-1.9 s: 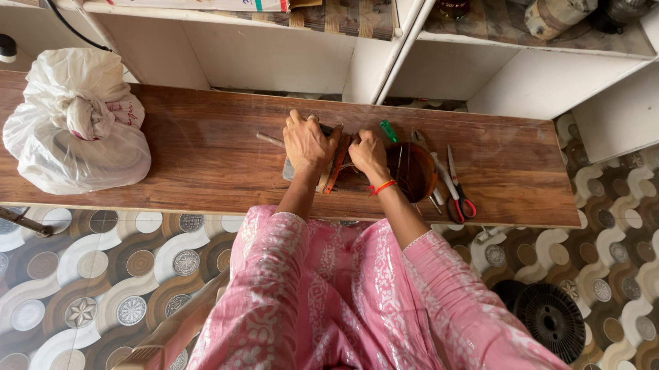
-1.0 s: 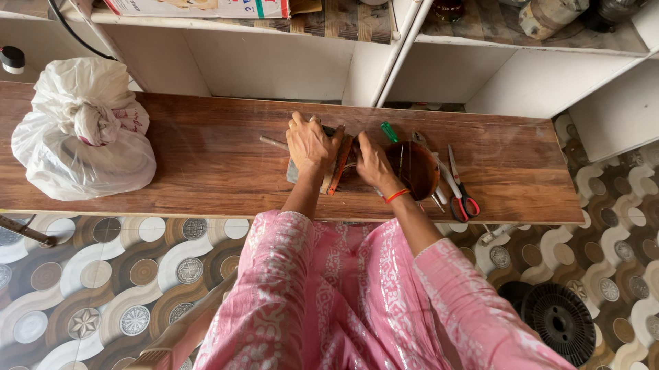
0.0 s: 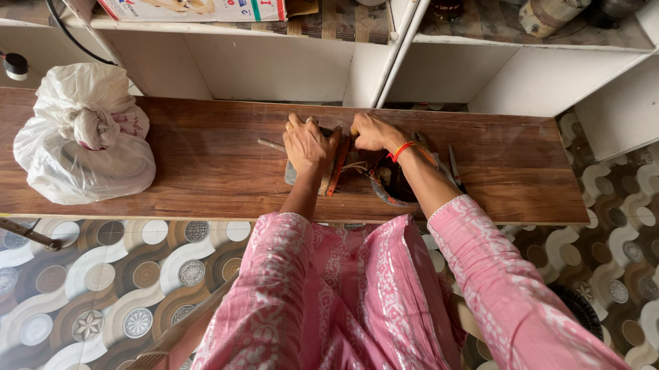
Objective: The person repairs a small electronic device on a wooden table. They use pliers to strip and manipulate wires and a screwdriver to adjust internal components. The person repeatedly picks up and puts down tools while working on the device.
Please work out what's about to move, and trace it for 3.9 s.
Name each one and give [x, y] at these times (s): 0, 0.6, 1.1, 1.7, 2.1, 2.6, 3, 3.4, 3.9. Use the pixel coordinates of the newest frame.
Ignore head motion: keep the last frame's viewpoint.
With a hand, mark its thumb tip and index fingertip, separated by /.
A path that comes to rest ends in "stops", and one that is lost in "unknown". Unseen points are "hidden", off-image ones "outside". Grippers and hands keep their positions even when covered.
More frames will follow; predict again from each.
white-handled metal pliers: [437, 161] [435, 161] [434, 161] [435, 143] [393, 169] [393, 169] [393, 168] [394, 167] [397, 158]
right hand: [367, 142]/[371, 135] [373, 138]/[374, 135] [438, 198]/[448, 175] [463, 177]/[446, 172] [429, 190]/[409, 187] [429, 184]/[407, 183] [425, 185]/[412, 184] [427, 186]/[420, 192] [426, 172]/[426, 158]

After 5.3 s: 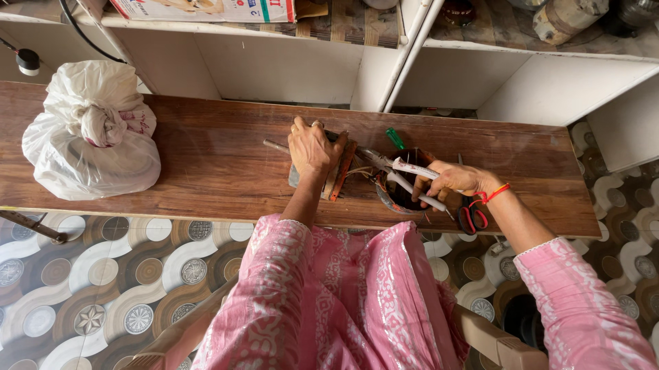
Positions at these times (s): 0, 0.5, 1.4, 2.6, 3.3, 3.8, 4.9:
white-handled metal pliers: [398, 174] [400, 171] [447, 164] stops
right hand: [429, 195]/[416, 196] [433, 190]/[429, 182] [462, 188]/[464, 174] [352, 136]/[359, 148] [365, 148]/[370, 153] [360, 153]/[360, 152] [365, 152]/[365, 160]

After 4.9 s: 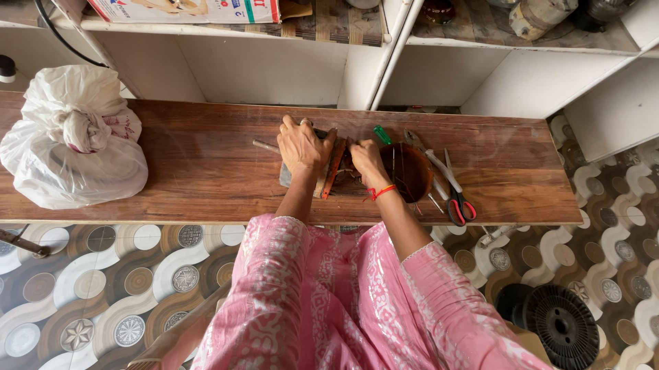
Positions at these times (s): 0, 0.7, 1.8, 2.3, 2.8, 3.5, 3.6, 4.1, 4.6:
right hand: [354, 148]/[355, 156] [356, 149]/[352, 153] [354, 151]/[360, 139] [356, 150]/[354, 156] [356, 143]/[357, 146] [356, 149]/[354, 143] [355, 152]/[351, 153] [354, 148]/[351, 155] [354, 137]/[360, 147]

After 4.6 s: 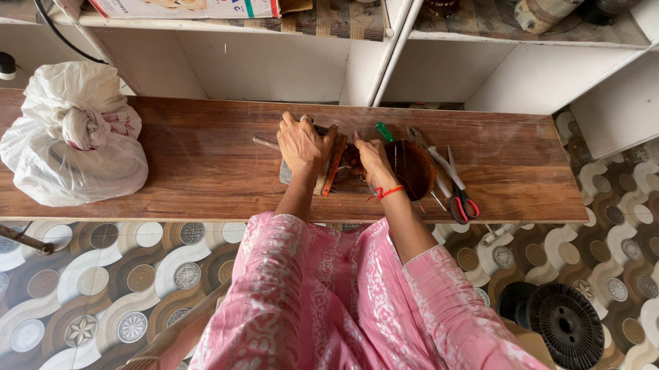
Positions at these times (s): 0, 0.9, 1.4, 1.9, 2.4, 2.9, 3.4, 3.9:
right hand: [356, 134]/[362, 143] [350, 140]/[352, 143] [354, 147]/[355, 147] [357, 143]/[357, 146] [356, 136]/[354, 142] [359, 136]/[358, 140] [353, 145]/[365, 136] [356, 136]/[358, 138]

